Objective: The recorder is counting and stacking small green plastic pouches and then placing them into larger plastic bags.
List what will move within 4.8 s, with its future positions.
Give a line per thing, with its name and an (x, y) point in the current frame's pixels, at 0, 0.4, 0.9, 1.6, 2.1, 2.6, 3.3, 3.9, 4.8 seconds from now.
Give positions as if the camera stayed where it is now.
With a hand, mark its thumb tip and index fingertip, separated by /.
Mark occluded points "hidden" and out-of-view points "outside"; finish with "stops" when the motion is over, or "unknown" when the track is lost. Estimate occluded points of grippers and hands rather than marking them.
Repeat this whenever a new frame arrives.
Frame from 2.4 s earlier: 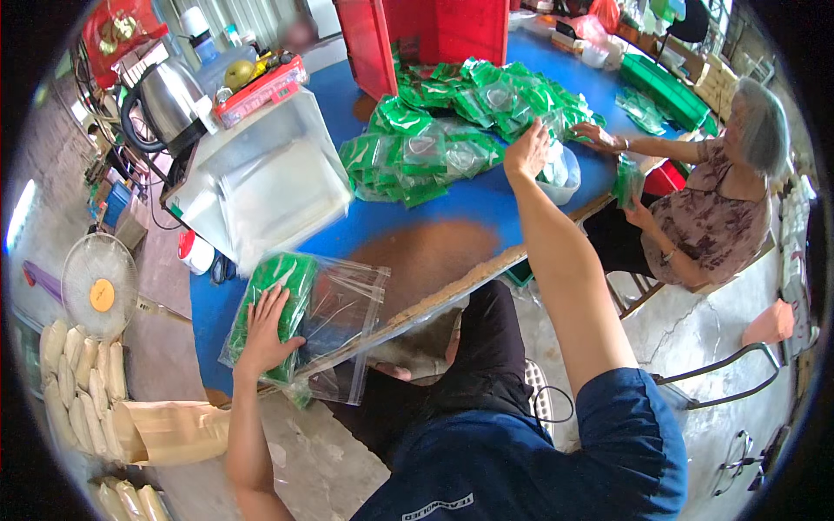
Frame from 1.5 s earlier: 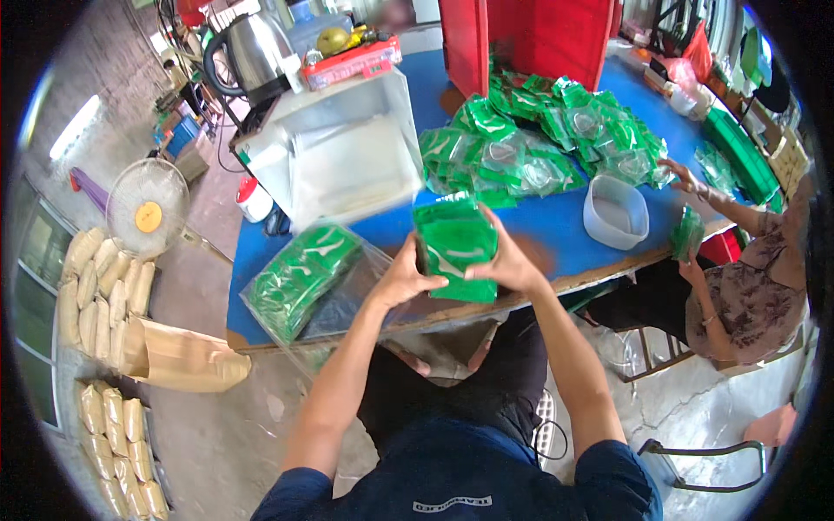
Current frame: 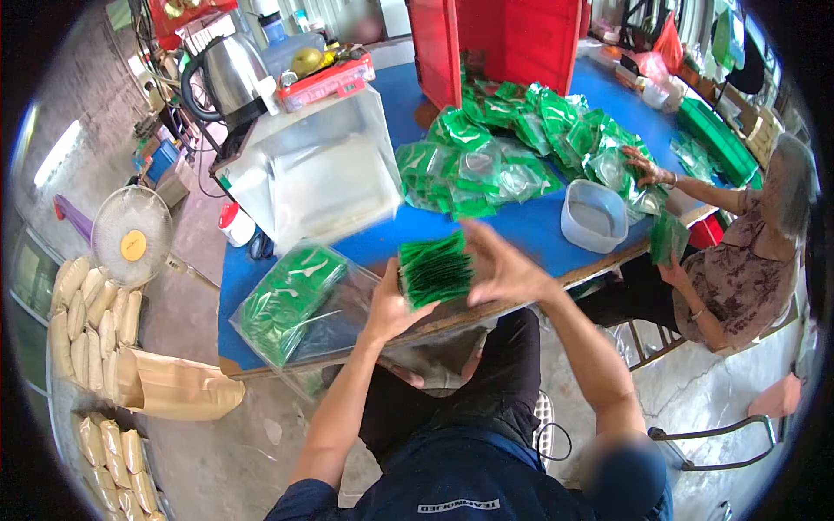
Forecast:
large clear zip bag holding green pouches: (308, 310) (308, 310) (308, 310) (308, 310) (303, 320) (283, 328) (302, 333) (355, 317) (383, 307)
thick squared stack of green pouches: (435, 270) (455, 300) (452, 308) (475, 354) (443, 326) (400, 328) (401, 302) (402, 279) (411, 270)
left hand: (437, 301)/(415, 256) (435, 296)/(427, 264) (421, 310)/(430, 298) (436, 353)/(463, 323) (342, 320)/(343, 300) (362, 283)/(358, 279) (421, 249)/(414, 252) (341, 268)/(353, 258) (368, 293)/(350, 258)
right hand: (461, 299)/(459, 228) (436, 279)/(432, 265) (455, 234)/(423, 277) (466, 326)/(459, 313) (448, 306)/(446, 294) (389, 299)/(384, 303) (401, 258)/(371, 278) (433, 253)/(394, 264) (435, 265)/(445, 283)

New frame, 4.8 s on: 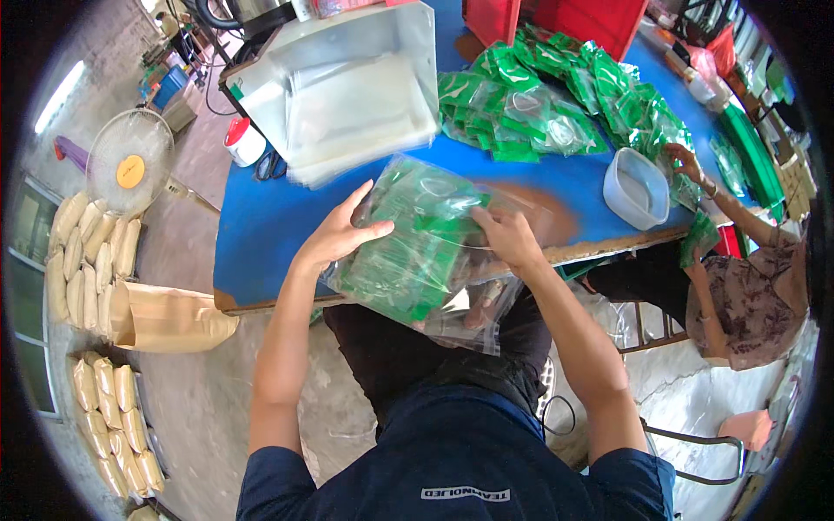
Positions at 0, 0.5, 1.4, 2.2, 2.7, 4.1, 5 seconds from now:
left hand: (390, 227)/(371, 186) (396, 222)/(382, 174) (400, 236)/(385, 181) (394, 222)/(386, 180) (388, 203)/(386, 176) (416, 222)/(390, 184) (412, 227)/(398, 182)
right hand: (468, 207)/(474, 228) (499, 226)/(494, 225) (498, 225)/(486, 229) (481, 239)/(482, 250) (468, 226)/(477, 230) (477, 219)/(475, 210) (465, 220)/(456, 206)

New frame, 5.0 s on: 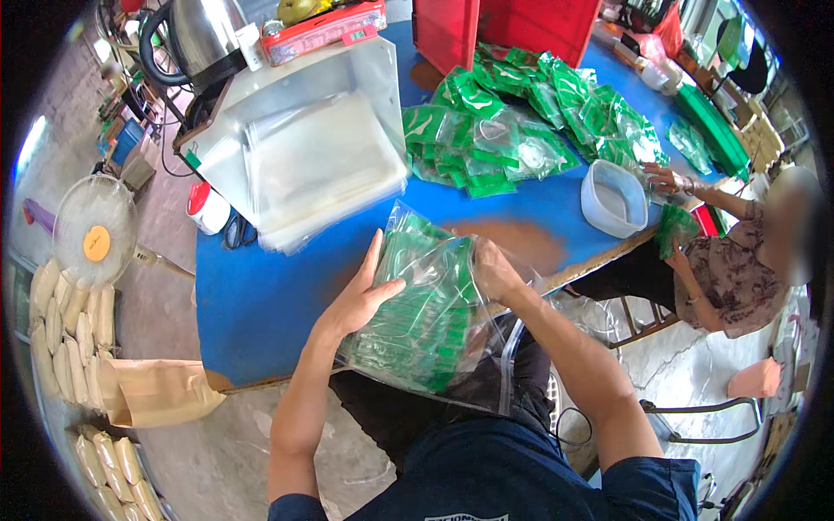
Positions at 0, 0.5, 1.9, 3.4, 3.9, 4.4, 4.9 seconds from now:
large clear zip bag holding green pouches: (430, 310) (427, 305) (439, 316) (435, 294) (442, 288) (449, 296) (444, 288)
left hand: (402, 281)/(379, 233) (409, 276)/(369, 233) (416, 274)/(388, 236) (391, 287)/(358, 250) (394, 295)/(362, 257) (400, 303)/(364, 263) (384, 316)/(362, 269)
right hand: (453, 262)/(442, 249) (465, 281)/(458, 260) (481, 308)/(483, 276) (458, 274)/(455, 282) (486, 252)/(472, 261) (445, 302)/(450, 319) (474, 312)/(468, 302)

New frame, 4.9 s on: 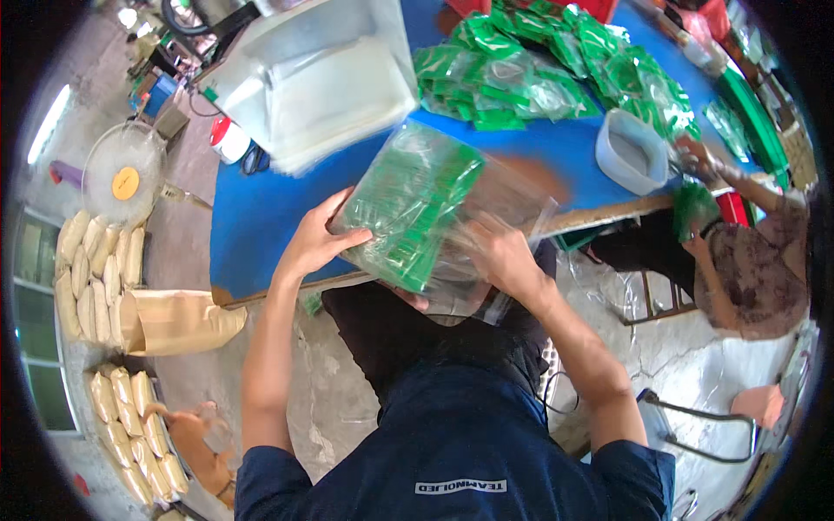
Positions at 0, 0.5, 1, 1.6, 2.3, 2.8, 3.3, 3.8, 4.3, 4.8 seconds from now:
large clear zip bag holding green pouches: (433, 216) (424, 216) (420, 224) (392, 229) (366, 232) (292, 226) (307, 222) (289, 227) stops
fanned bunch of green pouches: hidden hidden hidden hidden hidden hidden hidden (431, 243) (390, 255) (399, 264)
loose heap of green pouches: (499, 78) (499, 78) (499, 78) (499, 78) (503, 88) (503, 105) (510, 110) stops
left hand: (372, 239)/(358, 195) (366, 240)/(355, 187) (359, 207)/(352, 191) (378, 195)/(364, 144) (392, 242)/(367, 195) (304, 225)/(286, 185) (298, 195)/(256, 184) (443, 264)/(447, 249) (388, 288)/(392, 276) (406, 297)/(407, 278)
right hand: (465, 245)/(460, 235) (432, 266)/(424, 252) (414, 269)/(401, 246) (442, 353)/(434, 339) (443, 96)/(453, 66) (451, 170)/(457, 122) (431, 224)/(438, 164) (464, 239)/(459, 246) (421, 250)/(423, 249) (454, 268)/(434, 233)

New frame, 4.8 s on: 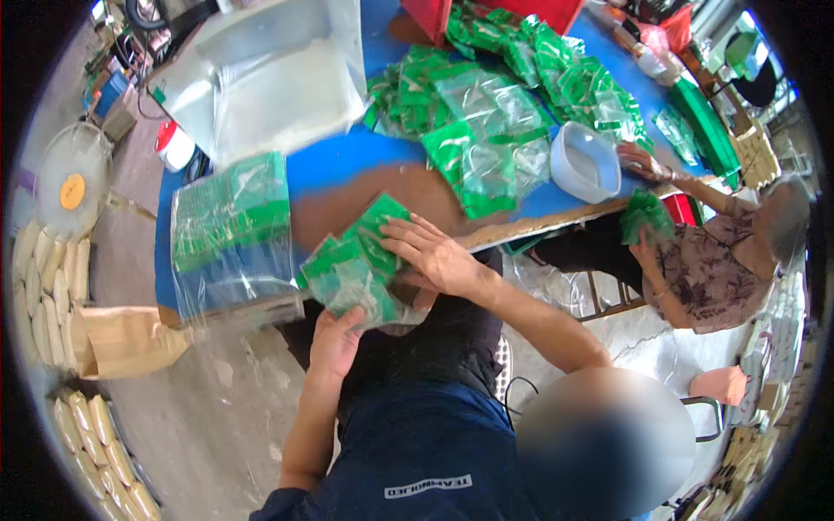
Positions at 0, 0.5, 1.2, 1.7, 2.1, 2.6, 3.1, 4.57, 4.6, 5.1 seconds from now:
fanned bunch of green pouches: (349, 274) (344, 270) (340, 275) (347, 276) (364, 263) (366, 259) (364, 274) (343, 298) (338, 301) (340, 293)
left hand: (357, 308)/(357, 288) (362, 303)/(359, 284) (351, 311)/(330, 275) (351, 307)/(354, 289) (367, 300)/(370, 284) (371, 295)/(374, 274) (364, 304)/(360, 280) (341, 325)/(337, 300) (337, 328)/(334, 304) (338, 323)/(333, 296)
right hand: (404, 277)/(385, 242) (387, 188)/(424, 143) (426, 187)/(454, 167) (408, 225)/(426, 212) (499, 165)/(528, 152) (485, 190)/(516, 174) (488, 142)/(481, 120) (407, 234)/(408, 211) (406, 244)/(408, 217) (408, 261)/(389, 246)

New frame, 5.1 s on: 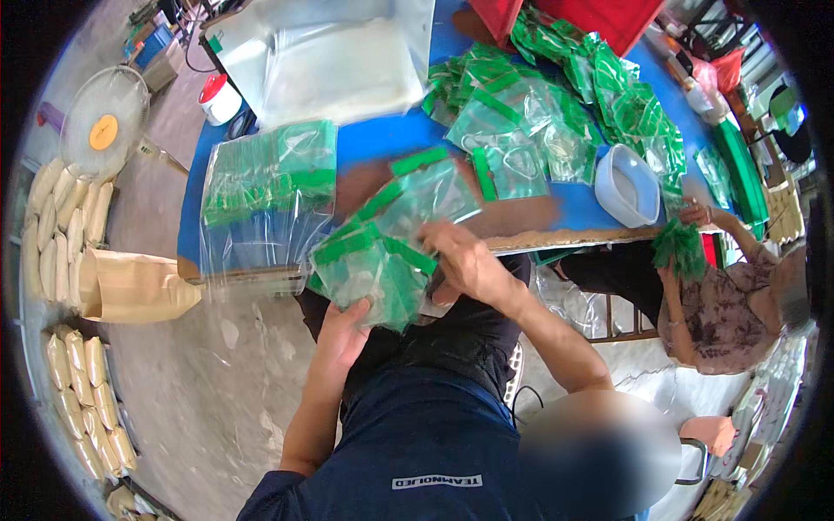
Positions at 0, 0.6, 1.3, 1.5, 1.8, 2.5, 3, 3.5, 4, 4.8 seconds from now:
fanned bunch of green pouches: (370, 274) (369, 265) (400, 255) (404, 266) (381, 275) (397, 265) (398, 261) (398, 269) (379, 259) (371, 276)
loose heap of green pouches: (515, 115) (515, 115) (515, 115) (515, 115) (515, 115) (515, 115) (515, 115) (515, 115) (520, 97) (512, 125)
left hand: (364, 303)/(362, 275) (368, 294)/(367, 270) (391, 287)/(395, 267) (393, 289)/(402, 271) (371, 303)/(386, 280) (394, 290)/(398, 269) (384, 293)/(382, 270) (391, 302)/(389, 273) (384, 305)/(378, 276) (358, 305)/(364, 278)
right hand: (445, 253)/(430, 234) (429, 180)/(440, 154) (446, 242)/(441, 222) (464, 187)/(486, 161) (458, 175)/(474, 159) (470, 211)/(473, 198) (467, 204)/(470, 199) (492, 135)/(495, 124) (452, 107)/(466, 96) (436, 267)/(438, 228)

